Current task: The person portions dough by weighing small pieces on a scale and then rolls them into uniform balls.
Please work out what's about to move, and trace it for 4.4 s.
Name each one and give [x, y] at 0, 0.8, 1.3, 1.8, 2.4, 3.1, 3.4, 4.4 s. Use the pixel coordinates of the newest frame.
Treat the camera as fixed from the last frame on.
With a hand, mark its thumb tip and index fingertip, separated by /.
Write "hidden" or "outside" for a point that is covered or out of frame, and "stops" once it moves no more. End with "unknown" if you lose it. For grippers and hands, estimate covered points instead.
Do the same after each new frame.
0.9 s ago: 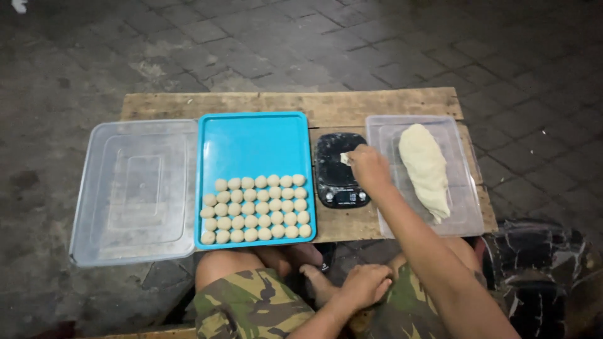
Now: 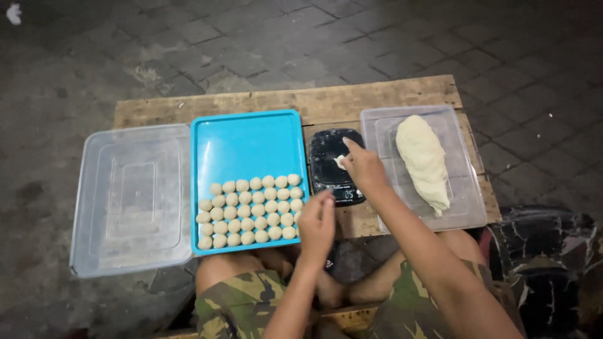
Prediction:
small strip of dough: hidden hidden hidden hidden [437, 198] [339, 157] stops
left hand: [332, 200]/[334, 193] [349, 159]/[345, 141] [448, 202]/[465, 186] [447, 203]/[463, 180] [433, 201]/[433, 193] [338, 156]/[332, 156] [349, 193]/[342, 199] [350, 162]/[328, 161]
right hand: [342, 161]/[343, 145] [424, 172]/[427, 163] [441, 205]/[449, 202] [438, 209]/[440, 214] [470, 211]/[445, 198] [452, 202]/[469, 185] [457, 201]/[473, 188] [433, 201]/[463, 189]

